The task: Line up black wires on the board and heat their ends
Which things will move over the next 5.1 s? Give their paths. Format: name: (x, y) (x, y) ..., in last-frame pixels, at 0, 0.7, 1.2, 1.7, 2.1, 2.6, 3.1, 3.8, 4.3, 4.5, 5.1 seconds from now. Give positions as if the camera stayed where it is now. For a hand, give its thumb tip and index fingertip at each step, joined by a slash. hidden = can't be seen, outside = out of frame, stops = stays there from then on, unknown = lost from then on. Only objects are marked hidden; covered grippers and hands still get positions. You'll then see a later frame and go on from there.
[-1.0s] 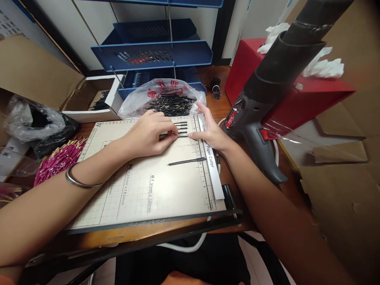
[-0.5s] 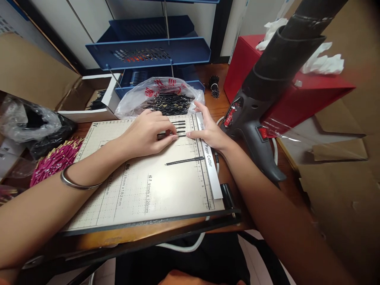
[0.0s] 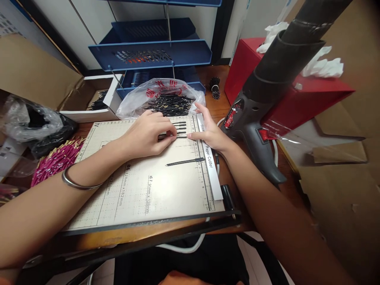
left hand: (174, 137)/(173, 139) (175, 135)/(173, 139) (175, 136)/(173, 138) (175, 137)/(174, 139) (177, 135)/(176, 138) (177, 136)/(176, 138) (186, 145)/(184, 148) (189, 159)/(188, 159) (190, 162)/(189, 162) (190, 164)/(190, 163) (190, 165)/(189, 163)

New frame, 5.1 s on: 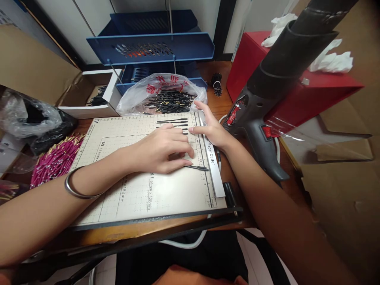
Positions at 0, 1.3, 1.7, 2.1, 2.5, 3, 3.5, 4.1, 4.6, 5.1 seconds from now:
thin black wire: (189, 165) (177, 145) (175, 142) stops
left hand: (192, 162)/(190, 161) (177, 144)/(178, 146) (178, 141)/(178, 143) stops
right hand: (190, 131)/(190, 99) (189, 132)/(190, 99) (190, 139)/(192, 98) (188, 142)/(192, 100) (188, 142)/(192, 100) (189, 142)/(190, 100) (188, 142)/(189, 101) (188, 141)/(190, 101) (188, 140)/(189, 100) (191, 137)/(189, 102)

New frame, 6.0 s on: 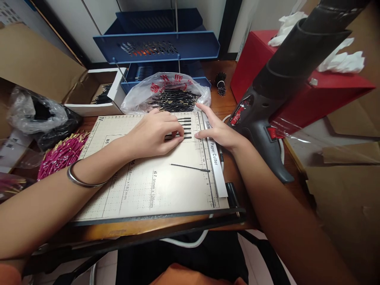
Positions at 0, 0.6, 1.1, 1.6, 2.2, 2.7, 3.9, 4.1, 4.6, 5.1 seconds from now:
thin black wire: (191, 167) (191, 167) (189, 159) (180, 145) stops
left hand: (182, 137)/(181, 139) (192, 151)/(187, 151) (193, 159)/(190, 163) (183, 145)/(182, 148) (184, 145)/(181, 146) (183, 143)/(182, 146) (185, 145)/(183, 148) (186, 145)/(183, 148) (184, 143)/(182, 146) (184, 143)/(183, 146)
right hand: (195, 137)/(193, 102) (196, 137)/(192, 102) (195, 135)/(193, 102) (194, 136)/(196, 101) (193, 146)/(195, 102) (193, 147)/(193, 103) (190, 146)/(192, 103) (190, 146)/(191, 103) (189, 141)/(192, 104) (189, 143)/(191, 104)

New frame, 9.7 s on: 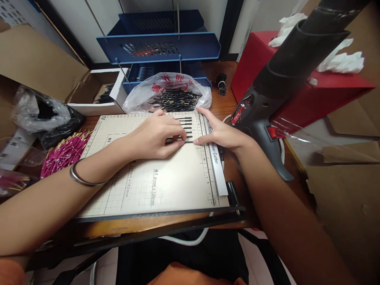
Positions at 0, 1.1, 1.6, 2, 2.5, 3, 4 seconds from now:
left hand: (182, 142)/(183, 144) (182, 125)/(180, 129) (185, 117)/(182, 119) (184, 119)/(181, 123) (183, 126)/(179, 128) stops
right hand: (192, 144)/(194, 107) (194, 125)/(199, 104) (195, 124)/(200, 106) (194, 123)/(200, 107) (193, 126)/(199, 106) stops

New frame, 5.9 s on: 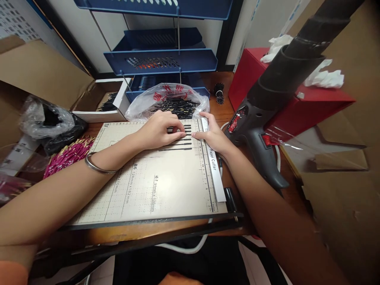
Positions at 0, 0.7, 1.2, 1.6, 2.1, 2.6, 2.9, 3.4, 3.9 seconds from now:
left hand: (185, 134)/(182, 135) (185, 134)/(182, 135) (185, 133)/(183, 135) (184, 134)/(180, 137) (186, 138)/(180, 140) (186, 139)/(181, 140) (185, 140)/(181, 141) (186, 143)/(182, 145) (186, 143)/(182, 145)
right hand: (192, 134)/(198, 113) (192, 134)/(198, 113) (193, 134)/(198, 113) (193, 135)/(198, 112) (192, 138)/(197, 111) (192, 138)/(197, 111) (192, 139)/(197, 110) (191, 143)/(196, 110) (191, 144)/(196, 110)

